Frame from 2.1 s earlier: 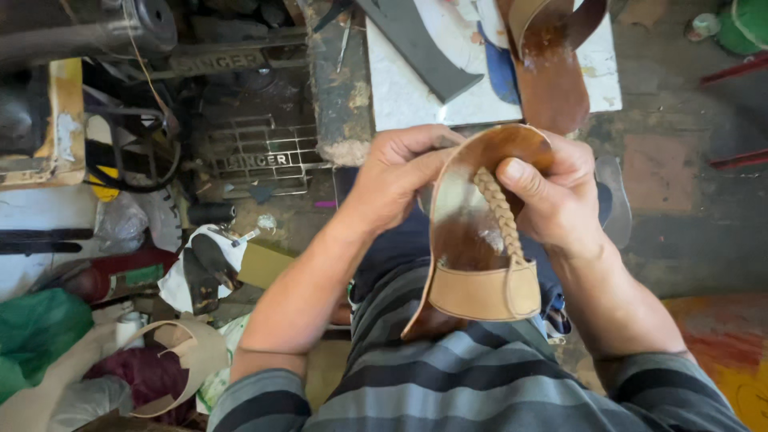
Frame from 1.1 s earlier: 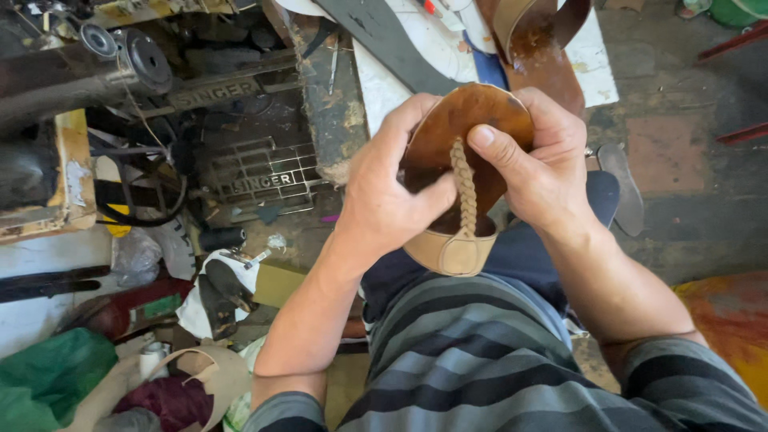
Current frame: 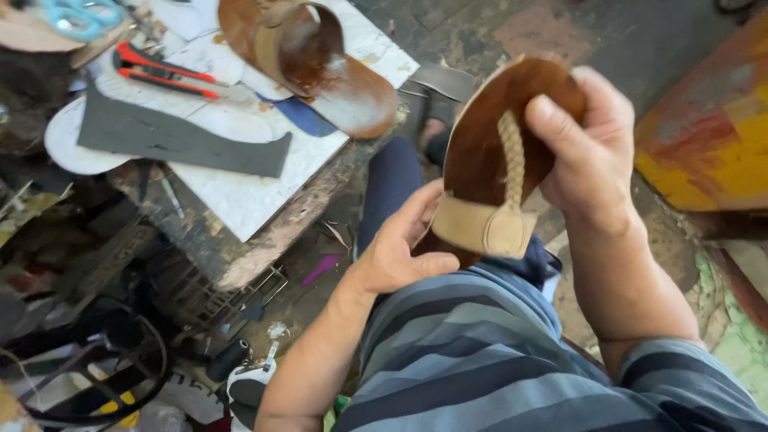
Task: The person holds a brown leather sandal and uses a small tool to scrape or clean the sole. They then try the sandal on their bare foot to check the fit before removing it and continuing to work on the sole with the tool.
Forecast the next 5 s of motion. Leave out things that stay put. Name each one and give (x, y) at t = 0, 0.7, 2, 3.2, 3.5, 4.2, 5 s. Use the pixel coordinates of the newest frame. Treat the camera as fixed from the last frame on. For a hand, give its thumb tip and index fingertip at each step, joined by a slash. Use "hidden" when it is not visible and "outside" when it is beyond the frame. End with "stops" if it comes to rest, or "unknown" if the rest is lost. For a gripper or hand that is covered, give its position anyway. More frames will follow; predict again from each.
brown leather sandal with braided toe strap: (498, 166) (517, 129) (502, 3) (450, 111) (447, 110) (442, 107) (435, 114)
left hand: (452, 262)/(449, 181) (474, 193)/(490, 167) (484, 66)/(489, 22) (442, 121)/(441, 124) (438, 101)/(454, 110) (449, 100)/(451, 112) (440, 99)/(444, 106)
right hand: (528, 104)/(539, 98) (576, 32)/(577, 57) (489, 179)/(479, 158) (508, 143)/(496, 139) (508, 155)/(491, 147) (501, 156)/(486, 150) (494, 134)/(487, 133)

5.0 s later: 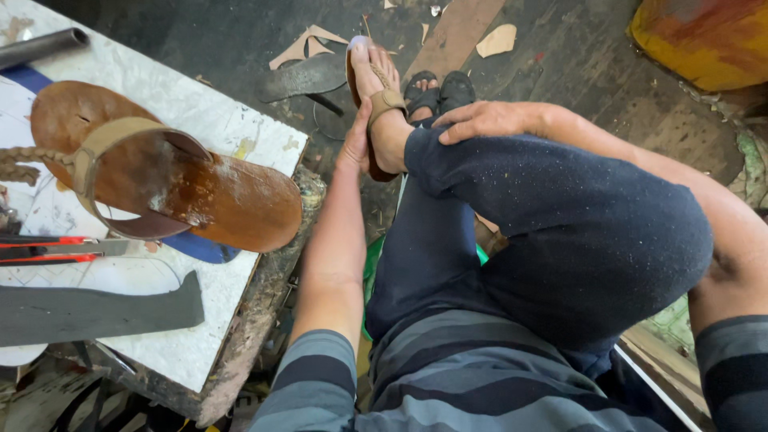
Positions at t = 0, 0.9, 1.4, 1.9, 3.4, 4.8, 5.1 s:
brown leather sandal with braided toe strap: (374, 108) (370, 111) (345, 57) (457, 84) outside (72, 276) outside
brown leather sandal with braided toe strap: (164, 170) (164, 170) (164, 170) (164, 170) (164, 170) (177, 206) (177, 248)
left hand: (371, 94)/(383, 90) (363, 90)/(375, 94) (331, 54)/(359, 52) (442, 85)/(434, 13) outside outside outside
right hand: (437, 143)/(435, 128) (439, 145)/(439, 129) (444, 138)/(435, 129) outside/(511, 24) outside (116, 296)/(117, 277) (137, 386)/(132, 350)

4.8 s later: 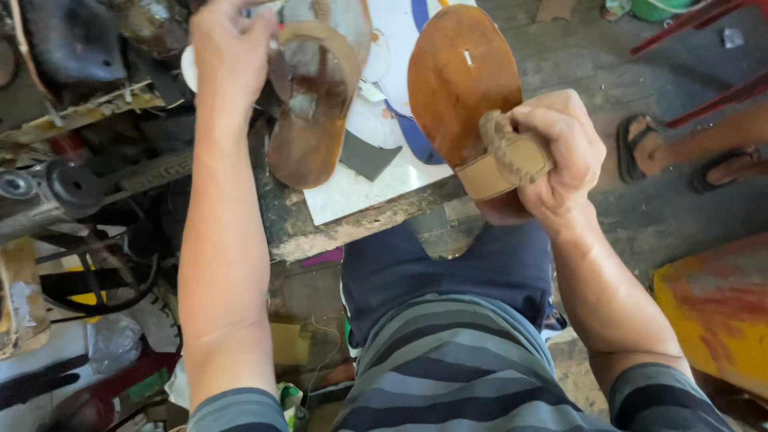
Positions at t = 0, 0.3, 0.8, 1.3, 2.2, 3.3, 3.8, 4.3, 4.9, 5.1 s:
brown leather sandal with braided toe strap: (317, 90) (319, 113) stops
brown leather sandal with braided toe strap: (474, 114) (462, 133) (420, 210) (426, 219) (427, 197) stops
left hand: (271, 15)/(267, 24) (392, 112)/(374, 73) (396, 181)/(390, 147) (393, 184)/(386, 150) (406, 186)/(393, 153) (406, 185)/(405, 155) stops
right hand: (507, 123)/(516, 115) (496, 172)/(502, 154) (486, 279)/(459, 212) (461, 269)/(448, 244) (473, 169)/(482, 167) (445, 167)/(443, 161) (455, 162)/(447, 165) (456, 160)/(451, 167) (451, 163)/(447, 171) (451, 163)/(447, 171)

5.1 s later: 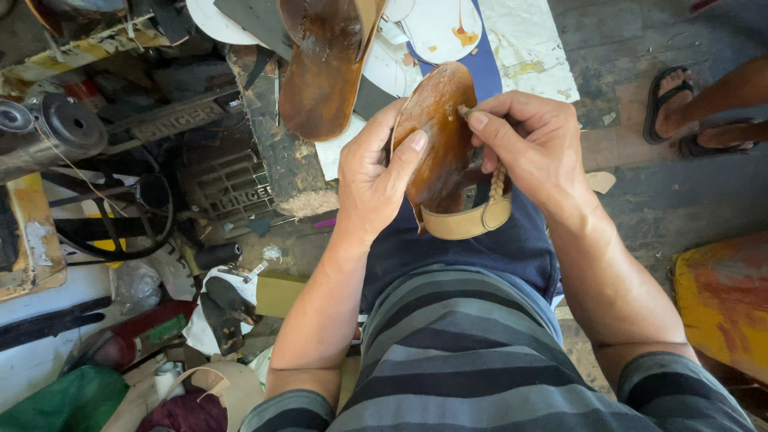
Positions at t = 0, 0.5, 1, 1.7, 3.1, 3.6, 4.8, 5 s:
left hand: (420, 136)/(416, 101) (419, 139)/(416, 103) (421, 136)/(419, 103) (422, 136)/(420, 102) (417, 140)/(417, 106) (416, 139)/(414, 104) (426, 143)/(434, 115) (445, 124)/(449, 91)
right hand: (474, 115)/(469, 124) (474, 118)/(468, 124) (476, 116)/(470, 123) (493, 116)/(498, 107) (473, 122)/(477, 123) (470, 123)/(463, 127) (464, 122)/(469, 145) (481, 102)/(478, 122)

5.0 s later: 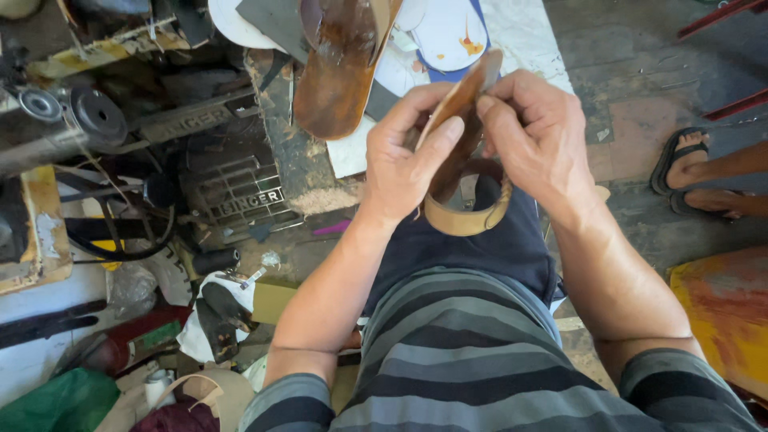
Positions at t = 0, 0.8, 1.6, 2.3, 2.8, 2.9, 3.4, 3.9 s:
brown leather sandal with braided toe strap: (460, 146) (479, 121) (475, 109) (474, 123) (473, 115) (468, 110) (463, 115) (471, 111)
left hand: (457, 124)/(460, 93) (479, 78)/(475, 42) (464, 57)/(479, 30) (464, 91)/(465, 57) (456, 79)/(461, 53) (451, 72)/(457, 48) (445, 73)/(446, 37) (449, 77)/(454, 45)
right hand: (489, 106)/(486, 124) (486, 74)/(483, 99) (493, 79)/(498, 103) (498, 78)/(496, 98) (516, 70)/(508, 88) (507, 70)/(502, 93) (497, 71)/(491, 90) (498, 69)/(506, 52)

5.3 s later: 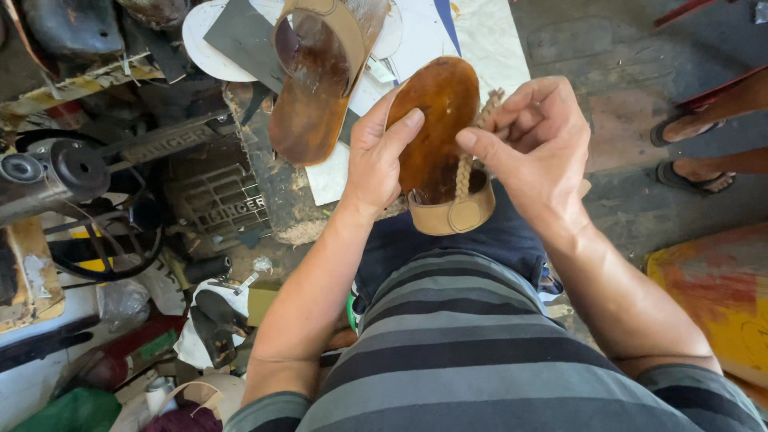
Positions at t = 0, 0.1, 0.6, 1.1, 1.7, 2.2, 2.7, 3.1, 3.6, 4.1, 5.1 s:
left hand: (420, 114)/(428, 81) (419, 113)/(427, 81) (419, 113)/(424, 78) (419, 114)/(422, 79) (420, 117)/(422, 82) (427, 121)/(435, 90) (424, 118)/(432, 88) (421, 118)/(431, 87) (428, 125)/(437, 97) (429, 124)/(435, 100) (427, 117)/(438, 95)
right hand: (462, 133)/(508, 111) (468, 123)/(501, 114) (466, 117)/(498, 112) (463, 126)/(486, 104) (470, 111)/(468, 125) (470, 117)/(468, 129) (464, 113)/(456, 120) (461, 108)/(461, 117) (466, 111)/(468, 125) (464, 109)/(463, 122) (463, 118)/(453, 124)

